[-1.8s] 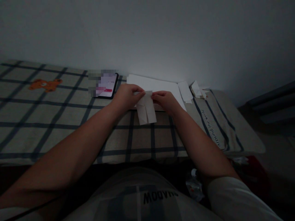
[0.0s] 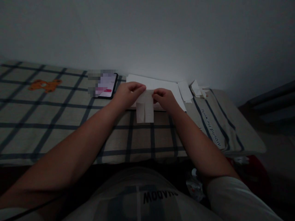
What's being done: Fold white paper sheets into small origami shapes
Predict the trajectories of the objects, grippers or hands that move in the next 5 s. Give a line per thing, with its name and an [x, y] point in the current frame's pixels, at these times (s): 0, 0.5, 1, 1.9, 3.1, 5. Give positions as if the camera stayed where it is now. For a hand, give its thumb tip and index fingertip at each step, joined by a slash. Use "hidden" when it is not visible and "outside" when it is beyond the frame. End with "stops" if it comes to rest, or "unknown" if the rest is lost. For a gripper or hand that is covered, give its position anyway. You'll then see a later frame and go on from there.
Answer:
folded white origami paper: [145, 106] [147, 100] [143, 98] [143, 99] [142, 97] [143, 95]
left hand: [145, 88]/[145, 90] [144, 96]/[146, 96] [142, 97]/[142, 88] [145, 100]/[143, 89] [145, 97]/[145, 89] [141, 91]/[141, 80]
right hand: [152, 96]/[151, 97] [156, 91]/[156, 93] [154, 90]/[153, 86] [154, 92]/[155, 94] [157, 92]/[151, 90] [156, 92]/[154, 94]

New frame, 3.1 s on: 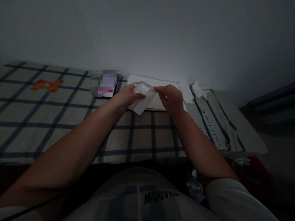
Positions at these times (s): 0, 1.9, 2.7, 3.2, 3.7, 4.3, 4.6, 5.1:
left hand: [146, 97]/[146, 90] [142, 92]/[143, 81] [140, 90]/[139, 79] [140, 90]/[140, 79] [143, 90]/[141, 85] [143, 90]/[141, 87] [141, 88]/[137, 83] [145, 88]/[138, 78]
right hand: [158, 92]/[152, 91] [157, 92]/[155, 95] [158, 94]/[154, 96] [157, 94]/[153, 97] [158, 95]/[153, 97] [158, 95]/[152, 97] [155, 95]/[153, 92] [151, 86]/[150, 94]

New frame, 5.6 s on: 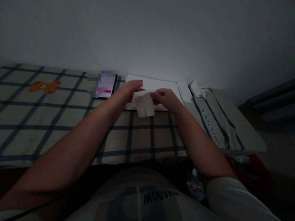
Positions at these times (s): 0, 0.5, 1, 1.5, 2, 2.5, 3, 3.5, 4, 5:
right hand: [150, 94]/[154, 100] [151, 91]/[156, 96] stops

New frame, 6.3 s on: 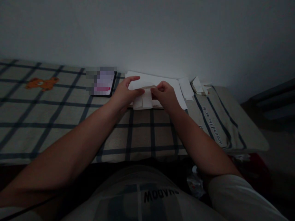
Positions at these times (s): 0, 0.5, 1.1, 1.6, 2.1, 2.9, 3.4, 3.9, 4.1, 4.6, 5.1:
folded white origami paper: [144, 96] [148, 97] [150, 102] [148, 101] [148, 100] [147, 99] [149, 102] [148, 103] [146, 99] [148, 102] [145, 80]
left hand: [143, 92]/[139, 78] [148, 93]/[145, 80] [149, 86]/[149, 87] [148, 89]/[147, 90] [149, 91]/[149, 92] [145, 87]/[145, 90] [147, 90]/[146, 94] [148, 88]/[147, 91] [146, 84]/[145, 87] [149, 91]/[145, 95] [133, 73]/[132, 81]
right hand: [149, 87]/[156, 90] [152, 88]/[152, 89] [151, 93]/[151, 95] [151, 91]/[150, 91] [152, 91]/[150, 89] [152, 86]/[151, 90] [152, 83]/[153, 92] [149, 88]/[149, 92] [148, 94]/[149, 96] [148, 95]/[151, 97] [156, 75]/[150, 78]

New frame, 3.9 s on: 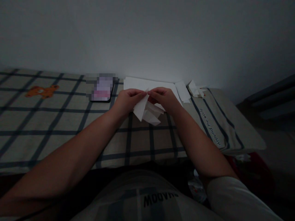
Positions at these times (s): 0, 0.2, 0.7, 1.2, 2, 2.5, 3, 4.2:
folded white origami paper: [146, 107] [144, 103] [146, 106] [143, 85] [146, 82] [145, 82] [147, 83] [146, 84]
left hand: [146, 93]/[145, 95] [143, 90]/[143, 92] [147, 96]/[143, 100] [131, 80]/[130, 87] [144, 92]/[142, 91] [143, 90]/[142, 92] [145, 90]/[141, 94] [145, 90]/[142, 94]
right hand: [147, 93]/[147, 97] [146, 99]/[147, 101] [146, 99]/[149, 101] [153, 81]/[147, 84] [148, 89]/[149, 87] [147, 92]/[148, 92] [147, 93]/[150, 93] [149, 93]/[153, 93]

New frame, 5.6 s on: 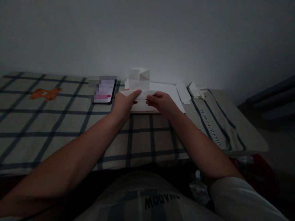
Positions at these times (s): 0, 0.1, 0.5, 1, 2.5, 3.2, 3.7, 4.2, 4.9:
folded white origami paper: [139, 84] [139, 84] [141, 85] [141, 85] [145, 97] [143, 96] [144, 99] [144, 103] [146, 103]
left hand: [141, 91]/[137, 90] [141, 91]/[136, 89] [142, 91]/[137, 91] [141, 92]/[137, 90] [139, 96]/[136, 86] [138, 95]/[134, 85] [141, 94]/[140, 94] [142, 97]/[140, 91] [142, 100]/[141, 88]
right hand: [145, 96]/[149, 98] [145, 96]/[149, 97] [150, 89]/[151, 96] [153, 88]/[151, 96] [153, 96]/[152, 93] [153, 102]/[146, 96] [155, 100]/[149, 100] [152, 102]/[151, 102] [151, 98]/[153, 101]

